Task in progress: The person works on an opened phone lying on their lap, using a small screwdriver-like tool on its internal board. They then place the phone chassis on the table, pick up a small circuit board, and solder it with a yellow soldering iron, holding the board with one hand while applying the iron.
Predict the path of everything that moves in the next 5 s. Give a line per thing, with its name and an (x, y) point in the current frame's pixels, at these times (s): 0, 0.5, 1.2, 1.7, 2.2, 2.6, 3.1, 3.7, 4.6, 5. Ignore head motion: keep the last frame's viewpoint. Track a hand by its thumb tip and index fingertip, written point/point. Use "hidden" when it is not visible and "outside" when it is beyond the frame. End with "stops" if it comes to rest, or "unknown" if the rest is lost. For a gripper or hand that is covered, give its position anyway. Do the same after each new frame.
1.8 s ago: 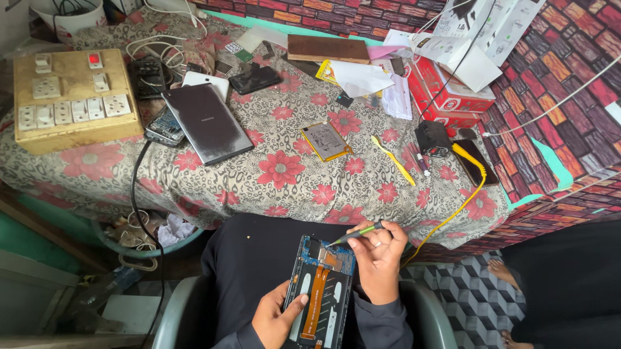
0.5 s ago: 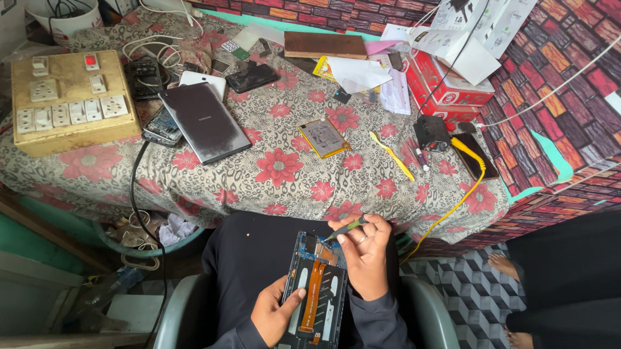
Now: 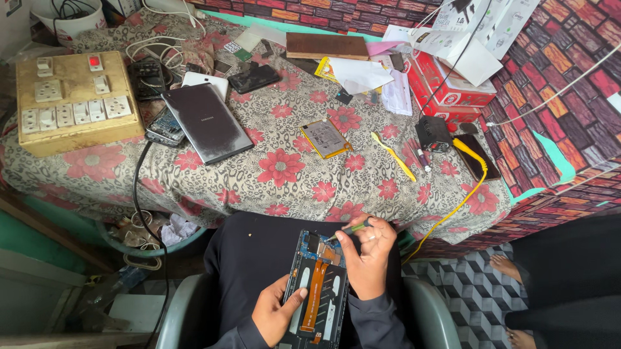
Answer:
opened tablet chassis with orange ribbon cable: (317, 291) (322, 288) (329, 284) (334, 283) (342, 281) (344, 285) (340, 294) (337, 296) (336, 302) (336, 302)
green and black precision screwdriver: (350, 230) (359, 228) (368, 227) (374, 221) (384, 223) (374, 225) (364, 236) (360, 240) (364, 244) (368, 244)
left hand: (303, 291)/(310, 281) (309, 287)/(317, 279) (316, 284)/(321, 277) (321, 283)/(326, 277) (330, 280)/(334, 276) (338, 287)/(336, 262) (333, 292)/(333, 270) (331, 293)/(329, 271) (329, 299)/(325, 278) (329, 299)/(326, 279)
right hand: (339, 237)/(369, 218) (342, 237)/(377, 219) (352, 231)/(389, 216) (367, 229)/(399, 210) (370, 232)/(403, 212) (365, 234)/(387, 213) (357, 242)/(379, 223) (356, 246)/(373, 227) (357, 252)/(379, 230) (357, 251)/(385, 230)

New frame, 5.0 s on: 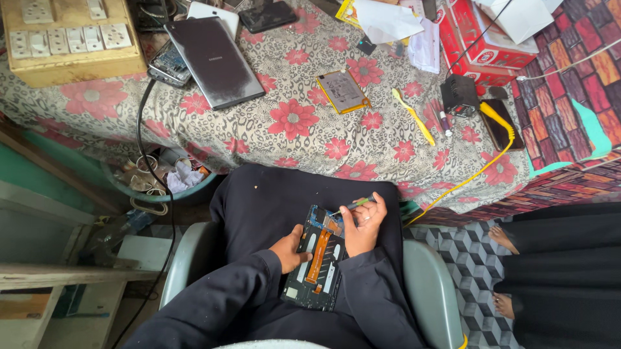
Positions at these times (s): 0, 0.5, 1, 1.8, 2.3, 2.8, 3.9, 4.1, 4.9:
opened tablet chassis with orange ribbon cable: (317, 257) (318, 258) (322, 254) (326, 247) (326, 244) (326, 242) (332, 210) (328, 202) (333, 202)
green and black precision screwdriver: (354, 205) (350, 206) (356, 202) (361, 198) (362, 194) (362, 191) (371, 161) (367, 155) (365, 141)
left hand: (310, 254)/(309, 235) (312, 255)/(310, 235) (314, 252)/(314, 232) (321, 246)/(321, 226) (320, 242)/(321, 224) (321, 240)/(322, 221) (323, 212)/(324, 194) (320, 205)/(320, 187) (326, 203)/(326, 186)
right hand: (343, 211)/(374, 192) (344, 216)/(365, 195) (347, 209)/(372, 191) (351, 205)/(378, 188) (352, 200)/(380, 183) (355, 198)/(379, 180) (365, 172)/(398, 151) (366, 166)/(399, 146) (363, 151)/(385, 126)

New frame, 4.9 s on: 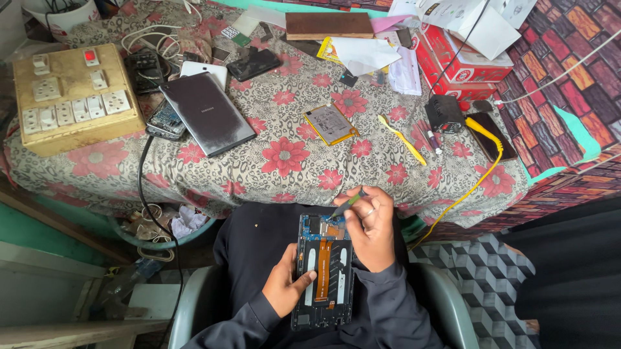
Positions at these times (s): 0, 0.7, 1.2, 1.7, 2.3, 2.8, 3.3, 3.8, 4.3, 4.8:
opened tablet chassis with orange ribbon cable: (323, 270) (323, 271) (326, 270) (327, 270) (329, 272) (329, 272) (329, 269) (331, 262) (329, 259) (330, 256)
green and black precision screwdriver: (346, 205) (346, 203) (347, 206) (350, 201) (344, 207) (340, 210) (346, 200) (387, 119) (387, 116) (389, 135)
left hand: (315, 272)/(314, 253) (315, 273)/(314, 253) (318, 271)/(316, 252) (317, 270)/(316, 252) (319, 272)/(317, 252) (318, 270)/(316, 253) (319, 268)/(318, 250) (320, 262)/(317, 243) (318, 258)/(316, 240) (318, 255)/(316, 236)
right hand: (346, 214)/(365, 187) (341, 212)/(362, 184) (342, 213)/(361, 185) (345, 207)/(364, 180) (334, 214)/(353, 188) (329, 227)/(330, 221) (341, 210)/(343, 207) (379, 129)/(379, 127) (378, 128)/(378, 126) (376, 147)/(379, 145)

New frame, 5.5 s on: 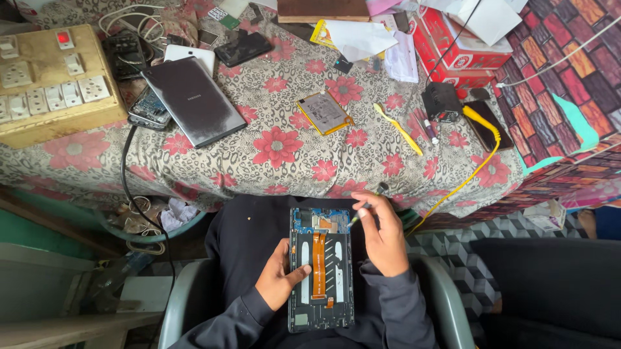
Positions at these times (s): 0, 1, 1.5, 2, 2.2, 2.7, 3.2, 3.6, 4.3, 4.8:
opened tablet chassis with orange ribbon cable: (320, 268) (330, 263) (336, 257) (340, 256) (340, 254) (343, 255) (343, 226) (337, 170) (333, 146) (335, 149)
green and black precision screwdriver: (364, 208) (372, 200) (381, 198) (381, 195) (380, 190) (335, 196) (328, 164) (329, 115) (342, 94) (328, 106)
left hand: (309, 267)/(306, 248) (317, 264)/(315, 244) (323, 260)/(322, 240) (326, 258)/(323, 239) (326, 256)/(325, 237) (329, 256)/(326, 235) (327, 222)/(324, 201) (321, 163)/(323, 153) (331, 187)/(313, 147) (330, 197)/(326, 166)
right hand: (363, 211)/(360, 196) (356, 235)/(357, 200) (362, 231)/(366, 198) (363, 228)/(366, 196) (362, 221)/(363, 193) (331, 228)/(334, 212) (329, 192)/(331, 182) (325, 141)/(328, 133) (335, 122)/(340, 113) (323, 128)/(323, 120)

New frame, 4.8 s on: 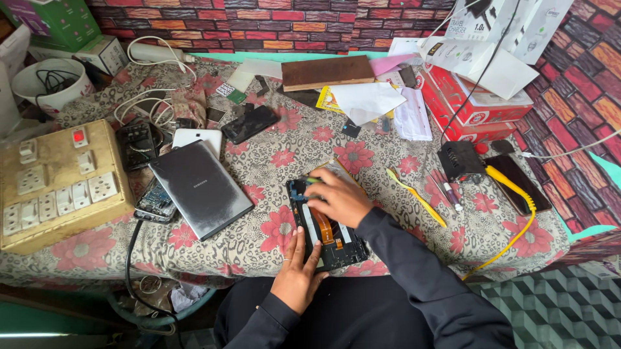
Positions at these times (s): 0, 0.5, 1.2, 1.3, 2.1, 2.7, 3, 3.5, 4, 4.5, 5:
opened tablet chassis with orange ribbon cable: (325, 224) (325, 227) (314, 233) (312, 233) (307, 234) (305, 233) (305, 232) (303, 233) (300, 238) (296, 241) (294, 241)
green and black precision screwdriver: (313, 180) (346, 225) (338, 228) (336, 227) (333, 229) (333, 230) (332, 229) (330, 229) (328, 235) (323, 239) (324, 240)
left hand: (325, 275)/(317, 242) (312, 277)/(311, 250) (298, 203)/(299, 198) (298, 200)/(299, 196) (292, 208)/(290, 200) (250, 267)/(253, 253) (233, 306)/(235, 300) (235, 316)/(231, 312) (227, 304)/(220, 300) (224, 314)/(223, 308) (216, 327)/(219, 315)
right hand: (309, 204)/(310, 195) (343, 244)/(340, 229) (329, 245)/(328, 233) (328, 246)/(328, 233) (325, 245)/(322, 233) (323, 246)/(321, 234) (323, 246)/(320, 233) (322, 245)/(319, 233) (318, 250)/(315, 238) (314, 253)/(311, 242) (313, 256)/(310, 244)

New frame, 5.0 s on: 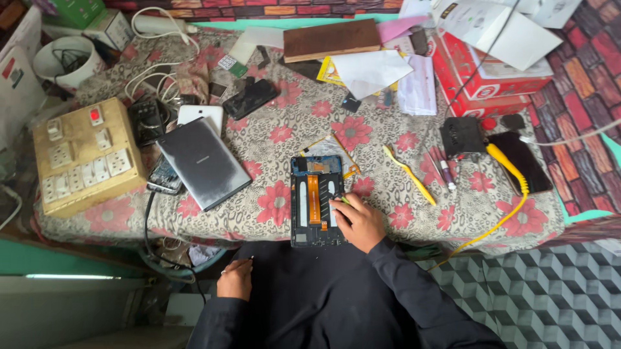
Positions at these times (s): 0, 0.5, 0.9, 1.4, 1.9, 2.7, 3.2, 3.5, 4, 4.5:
opened tablet chassis with orange ribbon cable: (317, 200) (317, 202) (317, 202) (315, 204) (315, 203) (307, 207) stops
green and black precision screwdriver: (344, 200) (344, 203) (342, 202) (342, 205) (339, 203) (333, 209) stops
left hand: (250, 267)/(253, 258) (284, 235)/(280, 233) (305, 185)/(308, 170) (299, 212)/(302, 206) (307, 175)/(306, 160) (308, 180)/(316, 160) (309, 178)/(317, 161) (304, 181)/(314, 159) (299, 180)/(309, 157) (283, 180)/(286, 152)
right hand: (334, 213)/(332, 203) (334, 212)/(331, 202) (333, 214)/(330, 204) (332, 215)/(329, 206) (331, 215)/(327, 207) (323, 224)/(322, 212) (320, 232)/(320, 218) stops

